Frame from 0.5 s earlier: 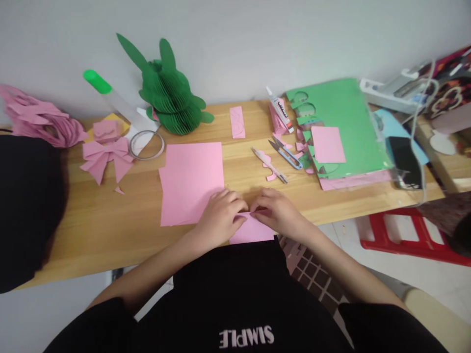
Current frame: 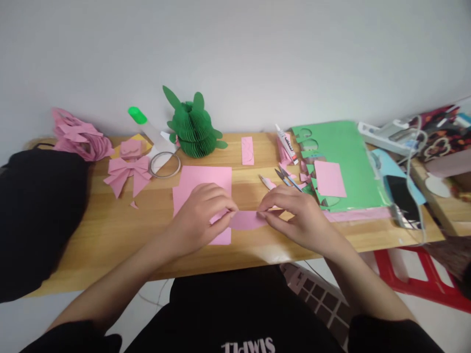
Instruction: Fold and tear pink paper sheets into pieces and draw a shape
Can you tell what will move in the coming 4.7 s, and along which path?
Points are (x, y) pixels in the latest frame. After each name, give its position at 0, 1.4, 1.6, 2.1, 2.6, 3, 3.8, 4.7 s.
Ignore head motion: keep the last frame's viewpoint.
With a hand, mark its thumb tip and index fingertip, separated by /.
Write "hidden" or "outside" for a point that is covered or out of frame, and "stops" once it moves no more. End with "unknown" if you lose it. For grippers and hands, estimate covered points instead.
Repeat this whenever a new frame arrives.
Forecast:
pink paper strip: (247, 220) (231, 192) (231, 195) (217, 181) (226, 185) (226, 191) (229, 190) (231, 195)
left hand: (232, 210)/(234, 216) (216, 188)/(219, 201) (203, 189)/(209, 199) (213, 176)/(207, 193) (218, 180)/(216, 162) (235, 200)/(226, 174) (249, 209)/(236, 181) (208, 199)/(213, 189)
right hand: (262, 211)/(260, 217) (239, 186)/(235, 185) (255, 178)/(254, 188) (245, 181)/(240, 177) (240, 186)/(240, 200) (223, 198)/(233, 208) (232, 185)/(242, 207) (241, 186)/(248, 194)

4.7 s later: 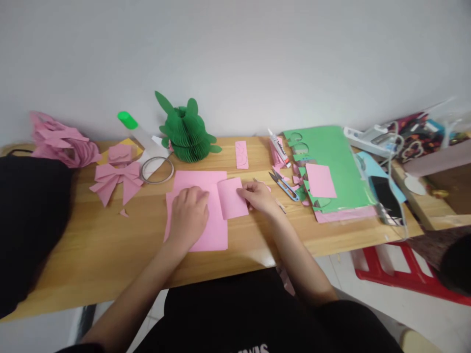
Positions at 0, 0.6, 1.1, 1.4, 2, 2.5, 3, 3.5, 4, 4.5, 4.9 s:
pink paper strip: (227, 199) (227, 201) (227, 201) (228, 202) (227, 201) (228, 201) (230, 201) (230, 201) (233, 201) (239, 203) (219, 204)
left hand: (203, 204)/(208, 194) (209, 197)/(215, 186) (209, 197)/(216, 186) (209, 197)/(216, 186) (208, 200)/(214, 186) (208, 200)/(214, 187) (208, 199)/(214, 187) (209, 199)/(215, 186) (209, 199)/(215, 186) (210, 199)/(217, 187) (199, 182)/(204, 174)
right hand: (236, 190)/(243, 198) (238, 184)/(243, 193) (238, 186)/(242, 195) (239, 187)/(242, 195) (237, 191)/(245, 201) (238, 193)/(246, 204) (240, 199)/(246, 209) (239, 203)/(245, 213) (240, 204)/(245, 214) (245, 205)/(250, 214) (226, 204)/(235, 217)

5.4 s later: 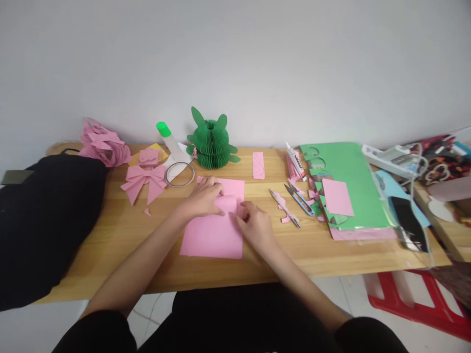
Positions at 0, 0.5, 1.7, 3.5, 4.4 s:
pink paper strip: (227, 205) (224, 201) (341, 194) (344, 198) (344, 198)
pink paper strip: hidden hidden (189, 207) (255, 167) (256, 155)
left hand: (222, 214)/(222, 197) (223, 214)/(223, 193) (201, 233)/(200, 202) (261, 169)/(249, 160) (243, 144)/(233, 117)
right hand: (233, 214)/(238, 206) (228, 213)/(230, 196) (349, 189)/(351, 193) (276, 187)/(264, 180) (283, 138)/(278, 140)

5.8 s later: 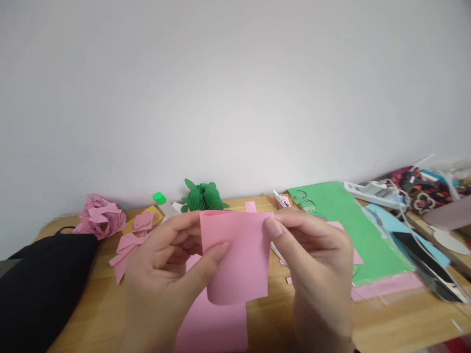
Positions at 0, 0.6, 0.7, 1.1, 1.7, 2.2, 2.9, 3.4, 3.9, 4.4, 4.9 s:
pink paper strip: (236, 256) (239, 268) (239, 270) (234, 273) (242, 289) outside outside outside outside outside outside
left hand: (228, 237)/(212, 213) (206, 225)/(205, 230) (206, 226)/(204, 230) (198, 229)/(196, 236) (246, 269)/(244, 264) outside/(260, 342) outside/(273, 351) outside/(273, 352) outside/(273, 347) outside/(273, 347) outside/(274, 345)
right hand: (267, 223)/(262, 228) (264, 230)/(261, 237) (264, 230)/(261, 238) (264, 232)/(263, 235) (285, 265)/(283, 276) outside outside outside outside outside/(293, 352) outside/(278, 327)

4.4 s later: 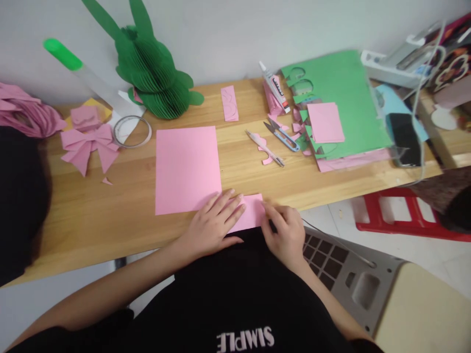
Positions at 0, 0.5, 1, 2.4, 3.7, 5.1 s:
pink paper strip: (247, 212) (245, 213) (244, 213) (239, 214) (201, 148) (201, 168)
left hand: (245, 239)/(245, 206) (244, 238)/(245, 205) (233, 239)/(233, 206) (234, 202)/(234, 203) (181, 144)/(200, 155) (182, 162)/(174, 146)
right hand: (265, 215)/(260, 206) (258, 213)/(250, 196) (268, 209)/(260, 194) (242, 200)/(239, 205) (215, 137)/(210, 147) (212, 136)/(228, 156)

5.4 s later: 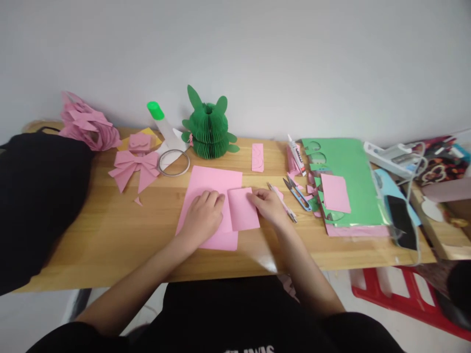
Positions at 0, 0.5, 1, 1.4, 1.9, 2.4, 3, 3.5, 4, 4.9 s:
pink paper strip: (234, 210) (236, 212) (236, 213) (236, 213) (236, 213) (237, 215) (239, 212) (242, 213) (245, 214) (220, 211)
left hand: (216, 208)/(223, 198) (219, 204)/(226, 192) (218, 204)/(225, 191) (218, 204)/(225, 191) (218, 203)/(225, 192) (221, 213)/(228, 208) (219, 218)/(228, 209) (220, 218)/(229, 209) (221, 218)/(229, 209) (215, 223)/(214, 195)
right hand: (245, 193)/(254, 203) (251, 201)/(256, 210) (252, 200)/(259, 213) (254, 201)/(259, 214) (252, 200)/(255, 212) (250, 204)/(254, 219) (253, 215)/(256, 229) (256, 215)/(259, 228) (254, 221)/(256, 233) (225, 214)/(230, 223)

